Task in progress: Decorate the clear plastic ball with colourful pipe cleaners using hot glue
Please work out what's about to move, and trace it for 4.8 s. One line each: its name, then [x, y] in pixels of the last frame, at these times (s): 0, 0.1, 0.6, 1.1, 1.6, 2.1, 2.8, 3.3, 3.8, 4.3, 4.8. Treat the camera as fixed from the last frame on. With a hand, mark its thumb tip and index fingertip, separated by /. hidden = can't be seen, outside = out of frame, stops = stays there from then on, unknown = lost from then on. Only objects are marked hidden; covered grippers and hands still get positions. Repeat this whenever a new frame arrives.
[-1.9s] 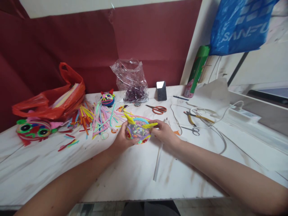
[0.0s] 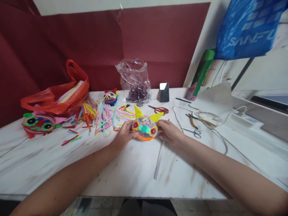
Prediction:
right hand: [155, 126]/[156, 126] [155, 125]/[156, 126] [155, 126]/[157, 126] [155, 126]/[156, 125] [154, 126]/[154, 125] [154, 126]/[153, 125] [153, 127]/[151, 126] stops

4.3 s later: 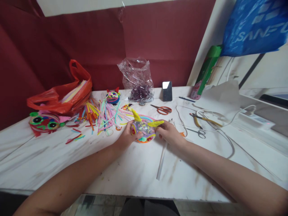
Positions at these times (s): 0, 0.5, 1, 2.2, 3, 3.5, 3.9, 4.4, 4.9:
left hand: [142, 134]/[138, 121] [142, 133]/[138, 121] [141, 131]/[137, 120] [138, 130]/[135, 118] [137, 128]/[135, 119] [132, 124]/[136, 118] [132, 123]/[137, 119] [135, 125]/[134, 117] [141, 131]/[133, 118]
right hand: [156, 129]/[153, 126] [156, 129]/[153, 126] [154, 128]/[152, 125] [156, 131]/[147, 125] [156, 129]/[149, 124] [157, 121]/[160, 127] [156, 130]/[148, 127] [156, 127]/[160, 132] [148, 133]/[148, 123]

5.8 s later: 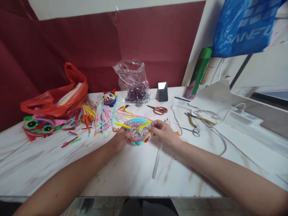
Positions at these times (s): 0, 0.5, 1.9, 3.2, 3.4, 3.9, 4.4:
left hand: [135, 133]/[136, 121] [137, 137]/[134, 121] [137, 133]/[139, 123] [137, 133]/[136, 122] [138, 134]/[137, 124] [138, 135]/[138, 126] [138, 134]/[138, 128]
right hand: [147, 127]/[151, 128] [150, 130]/[151, 128] [151, 130]/[144, 126] [150, 132]/[142, 129] stops

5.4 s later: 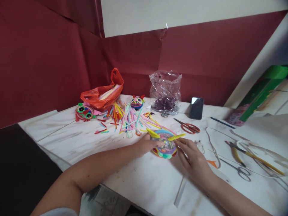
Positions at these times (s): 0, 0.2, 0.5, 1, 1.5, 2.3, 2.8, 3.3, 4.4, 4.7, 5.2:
left hand: [167, 145]/[165, 135] [167, 144]/[166, 137] [168, 144]/[166, 137] [167, 144]/[165, 136] [167, 145]/[166, 136] [167, 144]/[165, 137] [167, 144]/[166, 137] [168, 144]/[166, 137] [167, 144]/[165, 134] [164, 142]/[165, 134] [157, 134]/[162, 134]
right hand: [179, 149]/[171, 142] [179, 149]/[171, 142] [179, 149]/[172, 142] [179, 149]/[171, 142] [179, 149]/[171, 141] [179, 149]/[172, 141] [179, 149]/[172, 141] [179, 149]/[172, 141] [181, 148]/[171, 141] [183, 145]/[174, 139] [177, 145]/[178, 135]

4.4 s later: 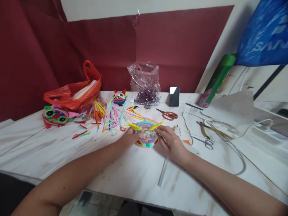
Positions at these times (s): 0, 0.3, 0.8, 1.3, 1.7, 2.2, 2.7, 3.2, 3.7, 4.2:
white hot glue gun: [174, 139] [174, 139] [174, 139] [174, 139] [174, 139] [174, 139] [174, 139] [174, 139] [178, 138] [196, 129]
left hand: [148, 135]/[147, 126] [146, 134]/[147, 126] [138, 128]/[144, 127] [142, 128]/[145, 127] [148, 137]/[142, 121] [150, 139]/[143, 122] [151, 140]/[143, 123] [145, 133]/[140, 121] [142, 135]/[142, 122] [147, 137]/[144, 124]
right hand: [160, 136]/[152, 132] [162, 134]/[154, 129] [156, 134]/[157, 125] [149, 144]/[154, 123] [152, 137]/[154, 125] [153, 137]/[152, 129] [153, 138]/[152, 130] [174, 122]/[172, 120] [187, 148]/[182, 144] [193, 140]/[194, 134]

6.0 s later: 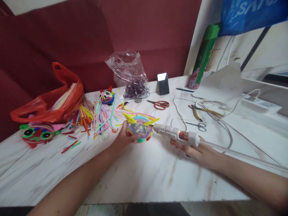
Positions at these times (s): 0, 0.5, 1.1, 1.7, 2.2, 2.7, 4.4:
right hand: [177, 143]/[172, 145] [176, 143]/[173, 147] [177, 142]/[172, 146] [179, 144]/[172, 148] [179, 144]/[174, 150] [179, 144]/[175, 149] [178, 145]/[177, 152]

